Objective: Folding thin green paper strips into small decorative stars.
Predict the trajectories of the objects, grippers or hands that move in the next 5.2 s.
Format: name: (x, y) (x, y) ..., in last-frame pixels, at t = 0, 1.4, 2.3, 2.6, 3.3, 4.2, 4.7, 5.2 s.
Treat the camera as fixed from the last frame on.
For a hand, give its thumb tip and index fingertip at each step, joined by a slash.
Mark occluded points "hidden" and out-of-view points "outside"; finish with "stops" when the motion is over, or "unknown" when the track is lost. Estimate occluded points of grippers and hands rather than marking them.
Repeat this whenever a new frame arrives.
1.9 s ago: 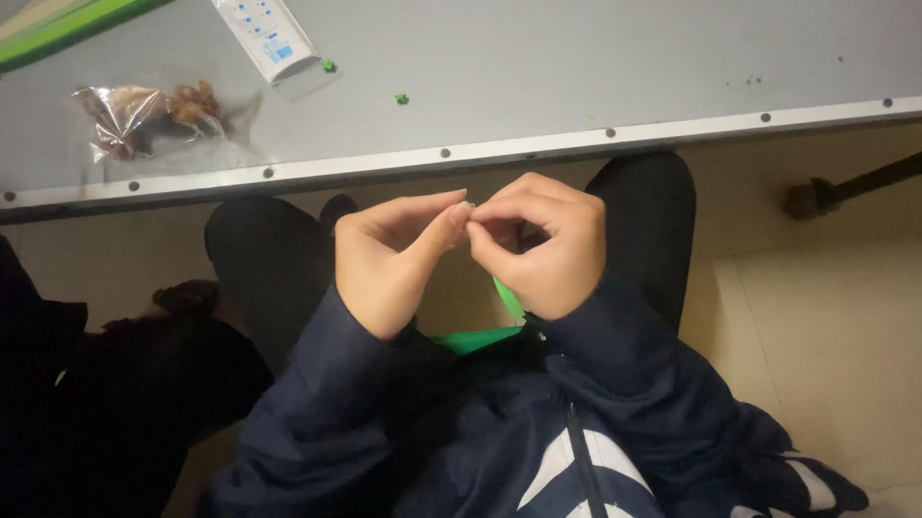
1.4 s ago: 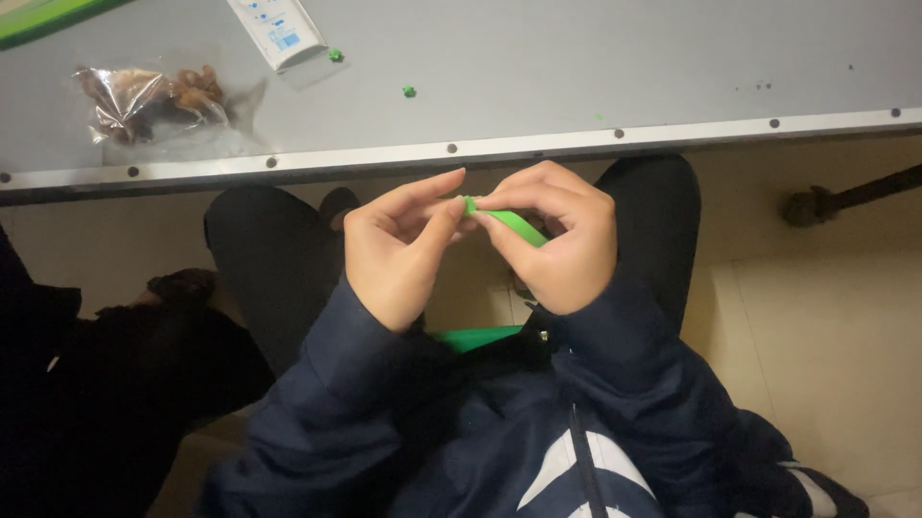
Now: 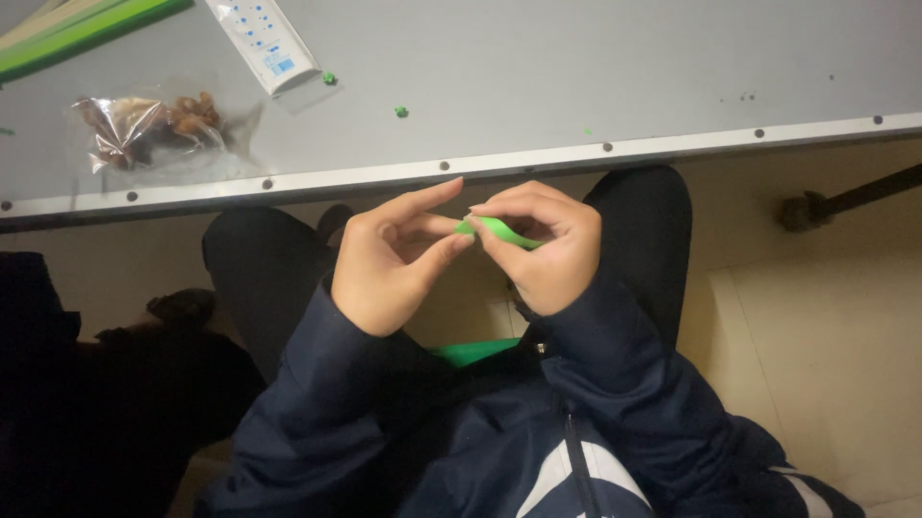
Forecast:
green paper strip folded into a star: (484, 226) (487, 216) (488, 214) (487, 216) (502, 208) (503, 217) (506, 211) (503, 218)
left hand: (469, 241)/(461, 182) (483, 230)/(475, 195) (477, 217)/(476, 204) (478, 221)/(478, 215) (490, 226)/(483, 211) (486, 217)/(485, 209) (479, 215)/(478, 213) (479, 215)/(489, 218)
right hand: (479, 220)/(475, 212) (494, 217)/(504, 203) (499, 214)/(503, 205) (499, 215)/(502, 211) (514, 211)/(527, 220) (506, 218)/(524, 214) (510, 215)/(516, 206) (508, 215)/(511, 211)

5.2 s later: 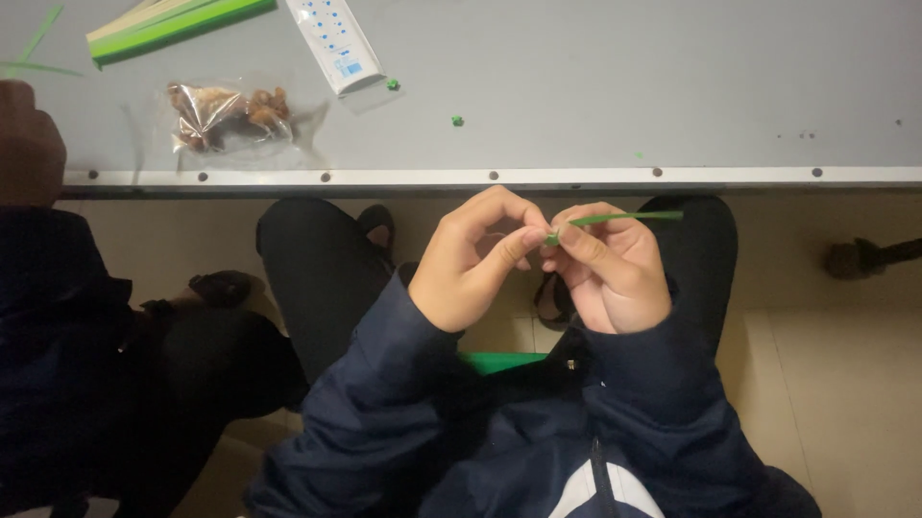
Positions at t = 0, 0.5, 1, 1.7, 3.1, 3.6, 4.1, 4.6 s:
green paper strip folded into a star: (559, 232) (562, 226) (563, 222) (568, 222) (546, 234) stops
left hand: (541, 226)/(548, 230) (548, 229)/(563, 214) (549, 235)/(549, 213) (547, 238)/(546, 223) (545, 250)/(540, 232) (540, 236)/(530, 240) (531, 243)/(525, 237) (533, 248)/(532, 232)
right hand: (562, 230)/(565, 226) (559, 232)/(562, 225) (571, 225)/(567, 216) (559, 230)/(561, 226) (551, 254)/(574, 229) (533, 258)/(558, 237) (543, 242)/(546, 256) (550, 237)/(544, 250)

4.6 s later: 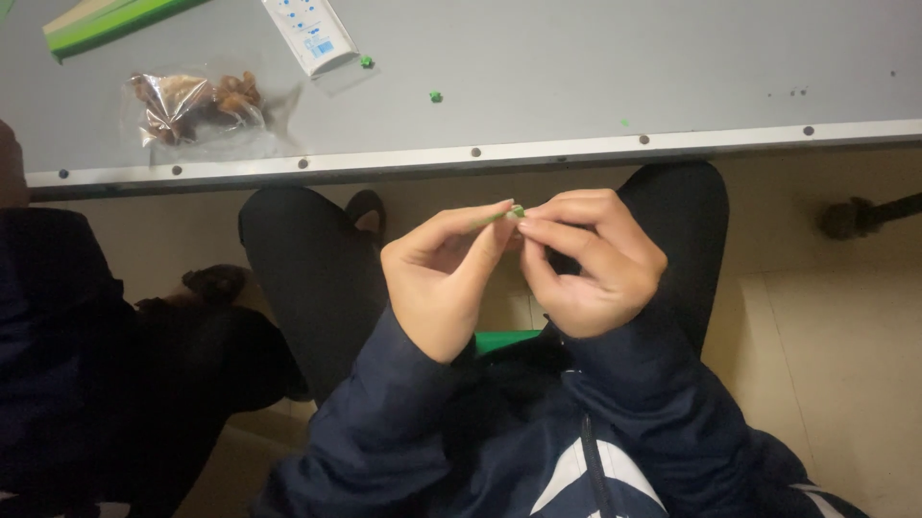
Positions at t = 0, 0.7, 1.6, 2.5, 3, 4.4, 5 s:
green paper strip folded into a star: (517, 211) (518, 230) (514, 230) (503, 257) (496, 249) (497, 243) (492, 235)
left hand: (512, 223)/(510, 207) (500, 231)/(510, 245) (501, 240)/(498, 210) (499, 263)/(508, 235) (491, 253)/(499, 226) (496, 230)/(499, 233) (494, 233)/(497, 226)
right hand: (528, 210)/(521, 224) (522, 239)/(520, 218) (503, 241)/(517, 223) (506, 265)/(506, 250) (506, 259)/(505, 248) (503, 251)/(501, 250) (487, 252)/(494, 243)

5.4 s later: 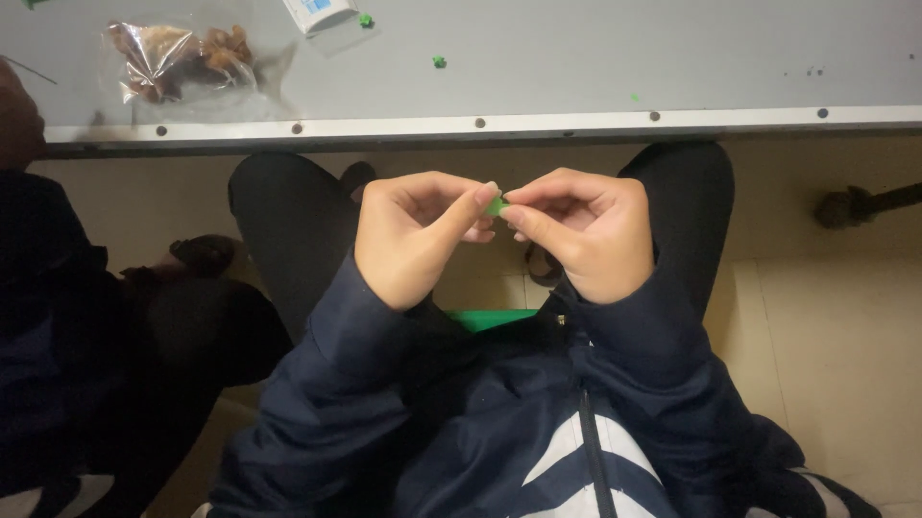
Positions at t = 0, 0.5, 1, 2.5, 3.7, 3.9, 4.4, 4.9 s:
green paper strip folded into a star: (497, 206) (498, 213) (517, 205) (539, 240) (518, 246) (519, 227) (516, 223) (509, 229)
left hand: (496, 192)/(500, 194) (494, 199)/(500, 199) (504, 193)/(519, 193) (503, 221)/(529, 234) (493, 240)/(500, 246) (516, 240)/(507, 213) (516, 233)/(507, 215) (508, 239)/(510, 207)
right hand: (508, 212)/(510, 198) (510, 211)/(512, 201) (520, 201)/(531, 200) (529, 213)/(535, 214) (525, 260)/(537, 224) (518, 245)/(526, 226) (518, 230)/(520, 230) (517, 230)/(516, 240)

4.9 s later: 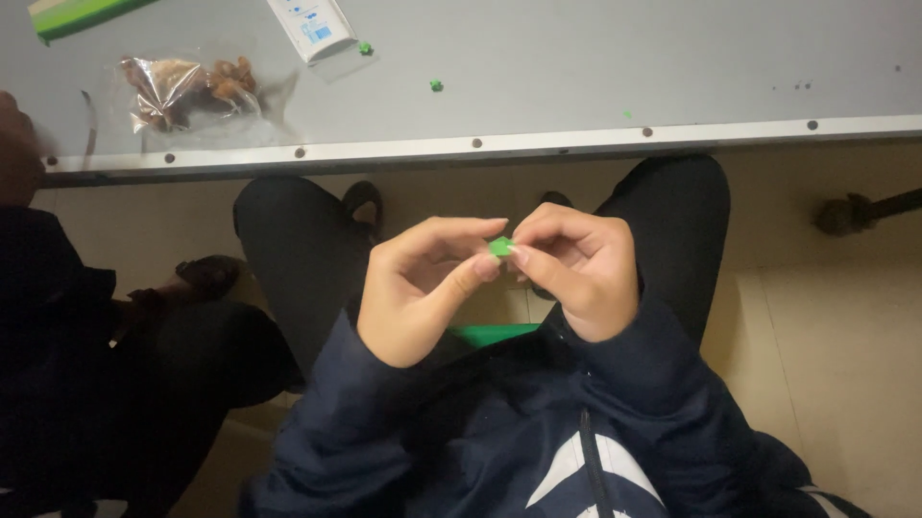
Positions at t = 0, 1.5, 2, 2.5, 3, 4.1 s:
left hand: (501, 258)/(502, 227) (489, 252)/(492, 238) (495, 255)/(496, 235) (486, 245)/(495, 233) (495, 253)/(496, 235) (482, 255)/(476, 226)

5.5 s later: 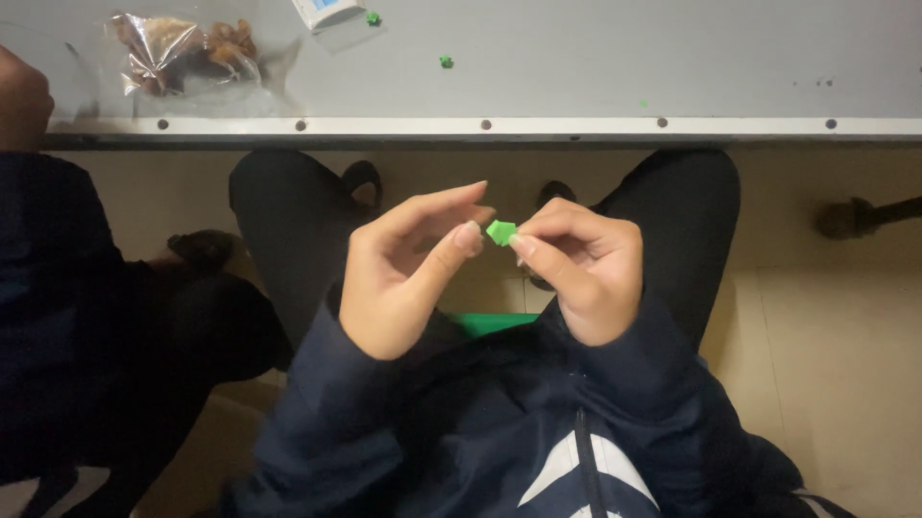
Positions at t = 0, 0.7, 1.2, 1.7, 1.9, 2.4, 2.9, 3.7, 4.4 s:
green paper strip folded into a star: (501, 232) (501, 244) (501, 239) (502, 242) (502, 246) (505, 252) (502, 253) (503, 247) (496, 251)
left hand: (479, 228)/(480, 186) (501, 260)/(497, 225) (500, 259)/(496, 226) (502, 255)/(493, 243) (506, 259)/(496, 244) (497, 269)/(496, 249) (499, 267)/(494, 251) (497, 259)/(497, 240) (497, 263)/(492, 247)
right hand: (513, 235)/(510, 246) (515, 249)/(508, 259) (522, 238)/(515, 251) (520, 245)/(514, 257) (522, 245)/(516, 259) (522, 247)/(517, 262) (519, 253)/(515, 261) stops

